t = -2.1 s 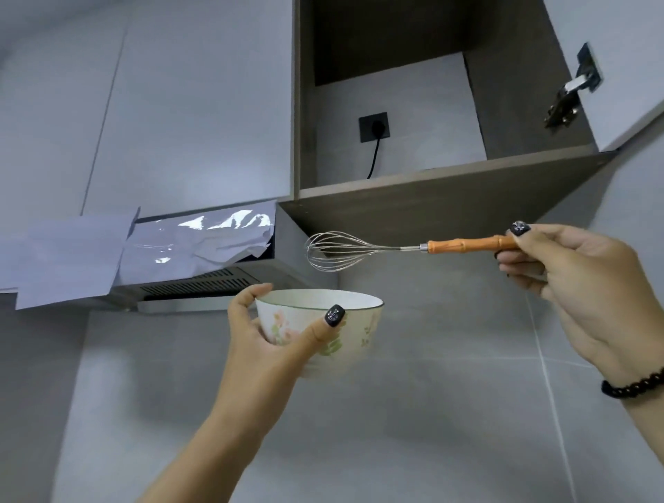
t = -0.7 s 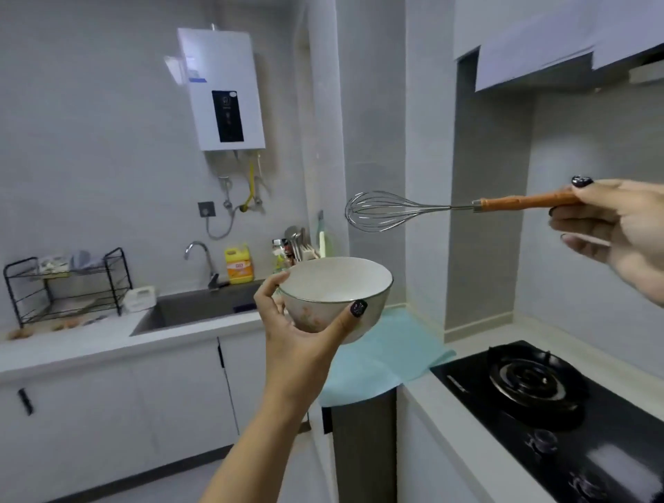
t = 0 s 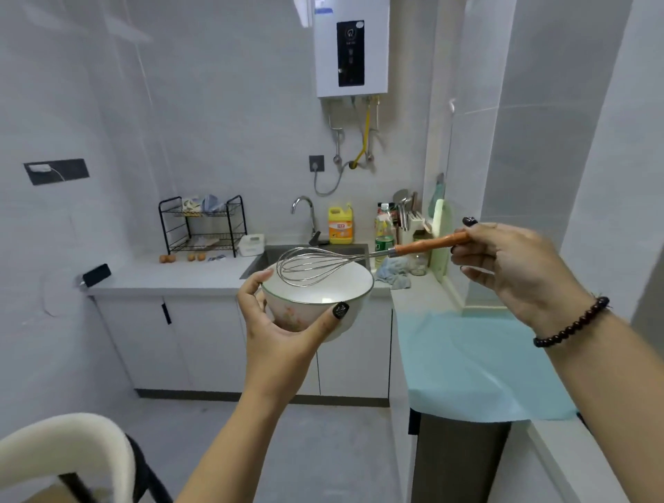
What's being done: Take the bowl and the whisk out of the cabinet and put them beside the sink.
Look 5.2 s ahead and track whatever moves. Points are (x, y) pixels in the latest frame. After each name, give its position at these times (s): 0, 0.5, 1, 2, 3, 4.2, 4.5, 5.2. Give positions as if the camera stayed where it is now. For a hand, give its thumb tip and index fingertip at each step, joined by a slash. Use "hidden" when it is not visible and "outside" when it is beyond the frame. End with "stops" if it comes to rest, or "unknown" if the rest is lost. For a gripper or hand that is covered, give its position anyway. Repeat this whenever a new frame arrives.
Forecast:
white floral bowl with green rim: (317, 297) (353, 251) (321, 259) (201, 234) (177, 219) (150, 253) stops
wire whisk with orange handle: (373, 254) (378, 242) (337, 254) (232, 228) (190, 227) (163, 251) stops
left hand: (340, 317)/(276, 266) (376, 270)/(319, 240) (341, 273)/(294, 252) (213, 243)/(184, 231) (187, 228)/(166, 220) (147, 259)/(147, 253) (146, 260)/(148, 251) (143, 260)/(137, 256)
right hand: (464, 226)/(454, 233) (426, 201)/(421, 210) (348, 240)/(346, 244) (242, 220)/(237, 224) (195, 221)/(191, 223) (165, 250)/(164, 250) stops

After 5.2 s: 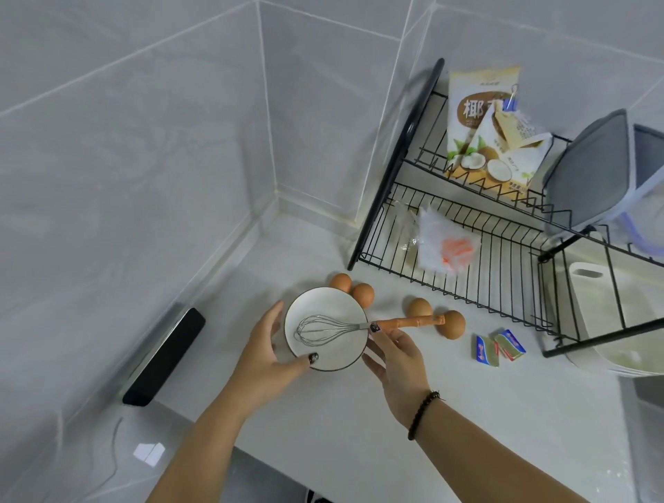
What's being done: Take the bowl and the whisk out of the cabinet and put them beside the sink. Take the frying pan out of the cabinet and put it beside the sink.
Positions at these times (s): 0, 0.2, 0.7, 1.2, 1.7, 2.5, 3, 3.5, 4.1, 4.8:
left hand: (314, 359)/(284, 302) (311, 332)/(307, 301) (431, 376)/(445, 368) outside unknown
right hand: (370, 330)/(373, 332) (396, 342)/(395, 341) (511, 395)/(509, 383) outside unknown

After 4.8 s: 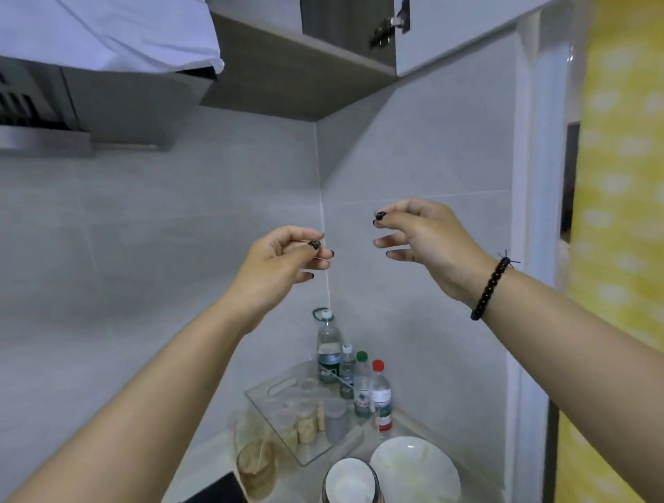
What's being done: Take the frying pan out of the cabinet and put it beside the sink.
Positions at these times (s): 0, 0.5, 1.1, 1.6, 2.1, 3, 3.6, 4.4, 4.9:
black speckled flat frying pan: hidden hidden hidden hidden hidden (316, 35) (313, 21) (378, 68) (408, 14)
white cabinet door: (462, 26) (462, 26) (462, 26) (462, 26) (462, 26) (462, 26) (462, 26) (462, 26) outside
left hand: (310, 247)/(321, 239) (312, 139)/(319, 131) (307, 82)/(312, 74) (276, 80)/(280, 71) (272, 70)/(276, 64) (250, 79)/(258, 71) (310, 74)/(314, 67) (384, 71)/(376, 54) (394, 20)/outside
right hand: (379, 217)/(377, 215) (366, 96)/(364, 98) (321, 13)/(320, 8) (329, 37)/(330, 55) (332, 29)/(329, 38) (358, 16)/(352, 22) (361, 7)/(365, 14) (442, 107)/(465, 40) (539, 11)/outside

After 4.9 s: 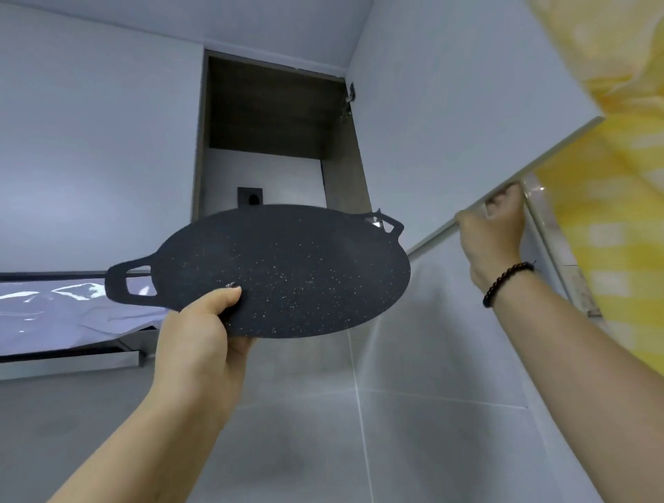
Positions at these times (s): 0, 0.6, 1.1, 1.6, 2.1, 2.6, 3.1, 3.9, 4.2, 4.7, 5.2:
black speckled flat frying pan: (278, 271) outside hidden hidden hidden hidden hidden hidden hidden hidden hidden
white cabinet door: (462, 114) (217, 133) hidden hidden hidden hidden hidden hidden hidden hidden hidden
right hand: (460, 215)/(486, 190) (58, 341)/(69, 365) unknown

